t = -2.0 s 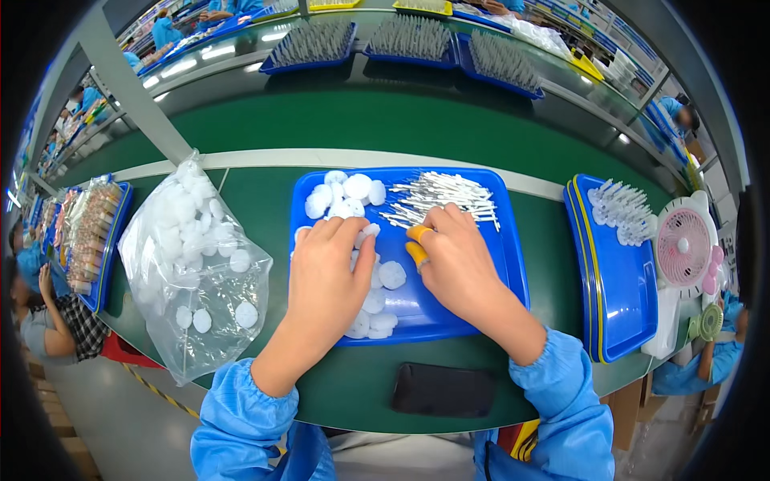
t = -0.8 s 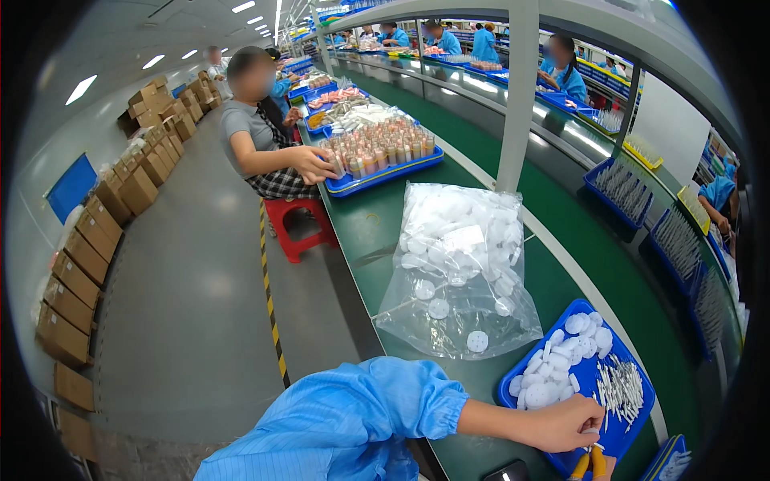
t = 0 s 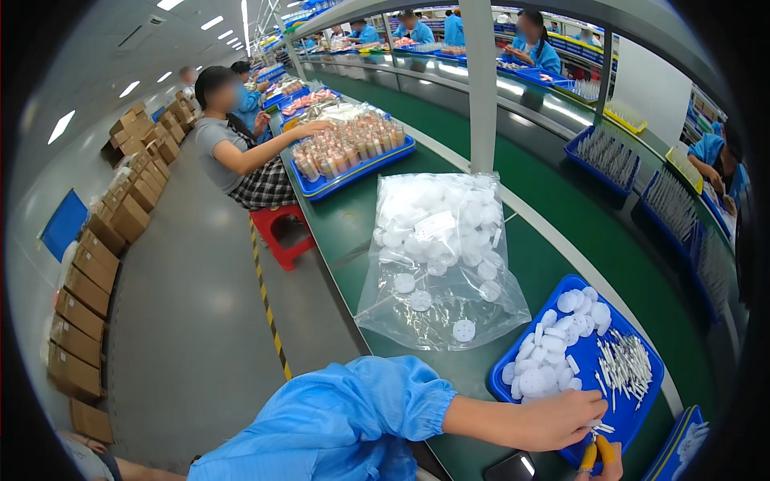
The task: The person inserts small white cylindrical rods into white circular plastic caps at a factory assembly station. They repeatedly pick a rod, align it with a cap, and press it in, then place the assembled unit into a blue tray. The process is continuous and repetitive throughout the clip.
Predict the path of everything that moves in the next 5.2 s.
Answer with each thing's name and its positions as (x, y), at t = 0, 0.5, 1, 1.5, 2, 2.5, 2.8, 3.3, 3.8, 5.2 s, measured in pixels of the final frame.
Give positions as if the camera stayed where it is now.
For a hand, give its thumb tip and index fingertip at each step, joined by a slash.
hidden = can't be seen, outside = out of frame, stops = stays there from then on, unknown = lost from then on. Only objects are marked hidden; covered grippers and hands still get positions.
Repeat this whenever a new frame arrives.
white round plastic cap: (596, 423) (594, 428) (595, 422) (596, 417) (395, 148) (456, 159) (611, 383) (587, 426) (577, 423) (574, 411)
thin white rod: hidden hidden hidden hidden (590, 442) (578, 442) (609, 438) (582, 441) (573, 439) (570, 435)
left hand: (582, 433)/(589, 420) (578, 439)/(586, 425) (581, 438)/(589, 425) (587, 426)/(595, 413) (380, 147)/(341, 129) (448, 152)/(449, 146) (609, 387)/(607, 377) (577, 435)/(584, 425) (565, 430)/(579, 418) (564, 419)/(577, 411)
right hand: (594, 447)/(599, 435) (589, 443)/(594, 434) (589, 441)/(594, 434) (591, 443)/(595, 436) (588, 448)/(593, 442) (576, 450)/(582, 443) (603, 447)/(609, 440) (581, 450)/(588, 438) (566, 455)/(580, 439) (574, 452)/(582, 435)

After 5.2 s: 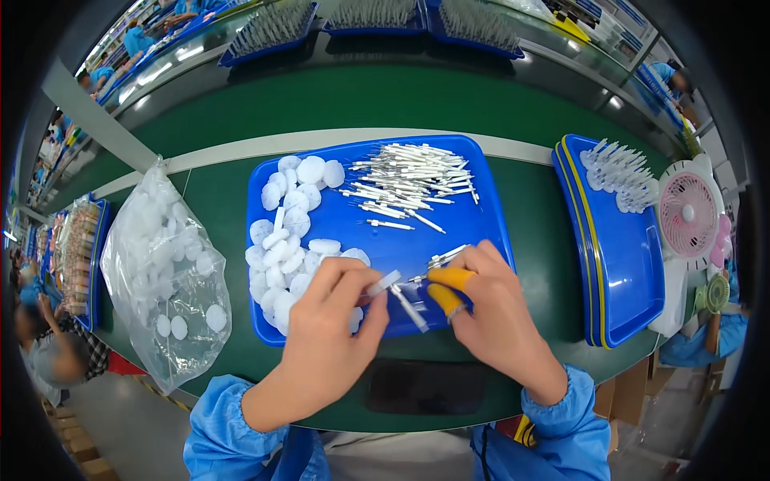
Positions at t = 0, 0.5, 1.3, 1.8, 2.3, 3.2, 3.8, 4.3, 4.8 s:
white round plastic cap: (384, 284) (387, 289) (392, 302) (377, 280) (386, 293) (391, 300) (377, 283) (385, 290) (389, 295)
thin white rod: (409, 308) (410, 326) (405, 315) (402, 308) (402, 332) (392, 328) (386, 325) (394, 331) hidden
thin white rod: (419, 279) (407, 312) (405, 307) (406, 307) (411, 329) (404, 321) (398, 316) (402, 326) hidden
thin white rod: hidden hidden hidden (439, 257) (404, 309) (401, 307) (405, 316) (412, 322) hidden
thin white rod: hidden hidden hidden hidden (451, 253) (451, 253) (439, 262) (404, 298) (401, 301)
left hand: (382, 300)/(385, 282) (382, 301)/(386, 282) (392, 317)/(387, 300) (370, 291)/(374, 275) (383, 303)/(383, 290) (391, 314)/(386, 297) (375, 298)/(375, 276) (377, 300)/(380, 288) (380, 308)/(379, 297)
right hand: (449, 304)/(436, 284) (441, 342)/(417, 311) (430, 341)/(419, 315) (465, 281)/(453, 258) (441, 340)/(412, 305) (429, 334)/(410, 306) (464, 281)/(447, 256) (443, 338)/(420, 310) (428, 340)/(415, 314)

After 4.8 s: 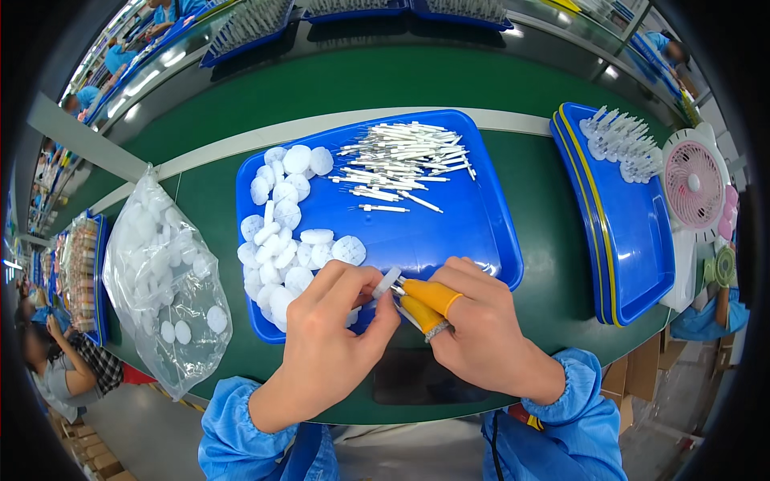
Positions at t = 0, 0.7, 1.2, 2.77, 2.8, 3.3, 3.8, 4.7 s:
white round plastic cap: (387, 283) (390, 275) (396, 281) (407, 296) (408, 297) (409, 297) (406, 292) (592, 220)
left hand: (379, 296)/(376, 286) (394, 305)/(383, 252) (399, 310)/(387, 254) (407, 324)/(398, 263) (408, 326)/(401, 264) (407, 324)/(400, 262) (407, 321)/(397, 259) (338, 273)/(325, 235)
right hand: (431, 326)/(415, 300) (451, 316)/(423, 279) (451, 332)/(419, 290) (456, 331)/(419, 291) (456, 330)/(418, 291) (462, 324)/(429, 290) (455, 341)/(425, 310) (608, 209)/(610, 200)

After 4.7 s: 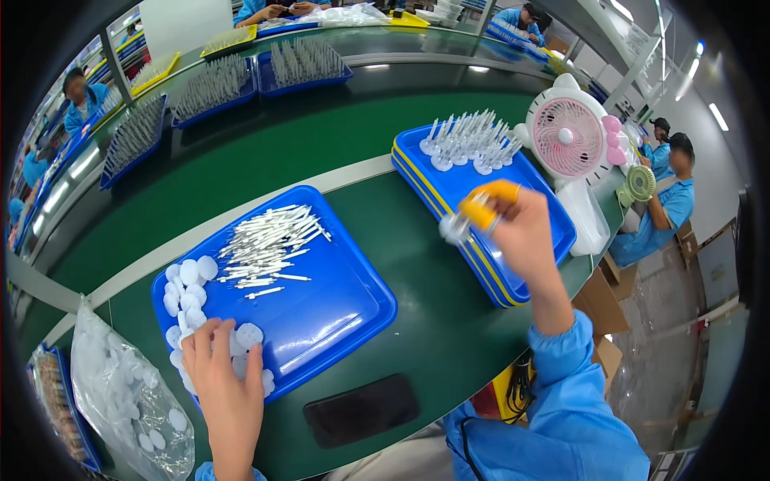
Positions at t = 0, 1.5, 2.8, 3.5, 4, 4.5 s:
white round plastic cap: (249, 335) (247, 340) (273, 346) (283, 353) (269, 344) (272, 345)
thin white rod: hidden hidden hidden hidden (317, 313) (302, 353)
left hand: (251, 354)/(230, 326) (258, 343)/(245, 328) (277, 352)/(272, 336) (292, 366)/(278, 353) (269, 354)/(264, 339) (276, 354)/(268, 340)
right hand: (465, 212)/(466, 203) (350, 317)/(330, 308) (334, 370)/(300, 348) (337, 376)/(308, 354) (350, 322)/(331, 311) (342, 365)/(308, 347)

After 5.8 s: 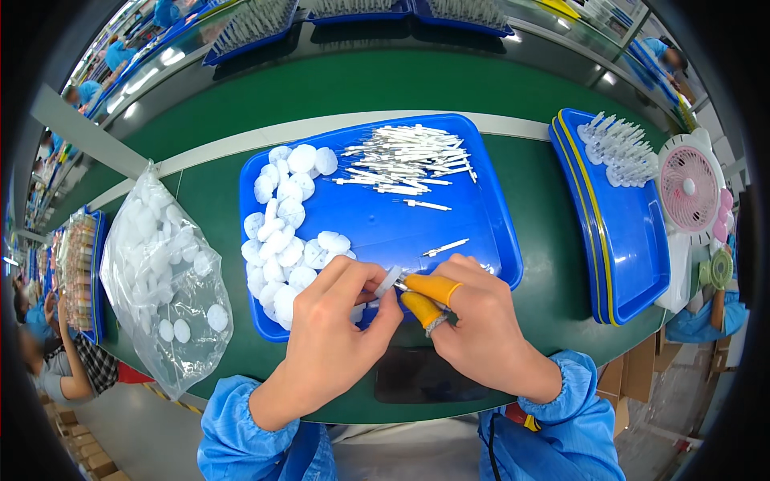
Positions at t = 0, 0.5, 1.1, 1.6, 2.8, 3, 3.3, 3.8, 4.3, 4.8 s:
thin white rod: hidden hidden (401, 310) (412, 304) (393, 314) (386, 325) (401, 313) hidden hidden hidden
thin white rod: (402, 286) (406, 296) (410, 308) hidden (401, 306) (397, 316) (407, 307) hidden hidden hidden
thin white rod: (448, 247) (448, 247) (404, 286) (404, 279) (410, 301) (410, 313) hidden hidden hidden hidden
thin white rod: (427, 204) (427, 204) (427, 204) (427, 204) (400, 282) (397, 288) (402, 276) (397, 290) hidden hidden
left hand: (390, 294)/(383, 281) (382, 302)/(384, 287) (377, 285)/(375, 271) (382, 291)/(378, 276) (372, 281)/(367, 266) (375, 287)/(372, 271) (374, 289)/(371, 273) (385, 300)/(381, 280) (397, 297)/(384, 246) (389, 306)/(382, 238)
right hand: (433, 320)/(415, 288) (427, 321)/(410, 298) (443, 317)/(413, 284) (446, 316)/(418, 280) (435, 301)/(409, 270) (439, 321)/(408, 286) (441, 305)/(414, 277) (428, 323)/(412, 300) (444, 310)/(424, 268) (454, 324)/(420, 284)

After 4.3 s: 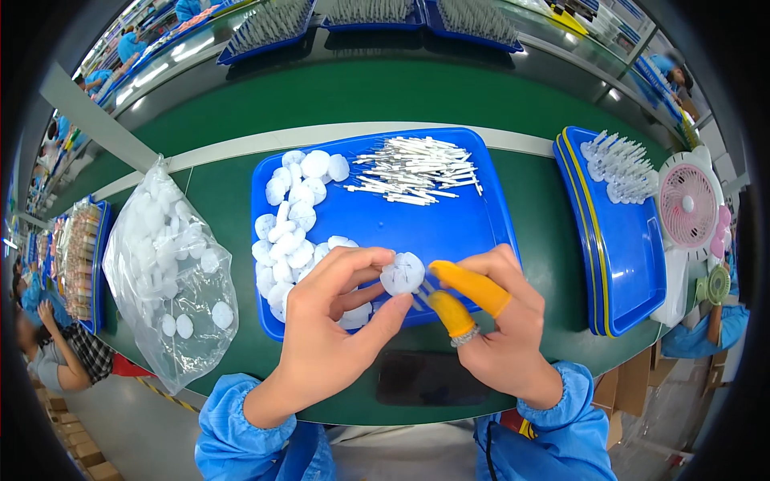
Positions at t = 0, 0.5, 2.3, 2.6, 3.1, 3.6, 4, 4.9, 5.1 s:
white round plastic cap: (402, 274) (399, 276) (418, 299) (417, 297) (416, 295) (421, 316) (426, 308) hidden hidden
left hand: (402, 301)/(392, 251) (394, 309)/(391, 243) (411, 330)/(415, 260) (410, 329)/(410, 259) (408, 328)/(408, 257) (418, 348)/(415, 273) (421, 349)/(414, 277) (350, 279)/(345, 246) (353, 275)/(350, 246)
right hand: (447, 315)/(430, 273) (455, 329)/(425, 289) (458, 328)/(427, 295) (463, 325)/(432, 292) (458, 336)/(432, 306) (446, 328)/(439, 302) (451, 336)/(457, 307) (521, 219)/(523, 196) (432, 218)/(429, 199)

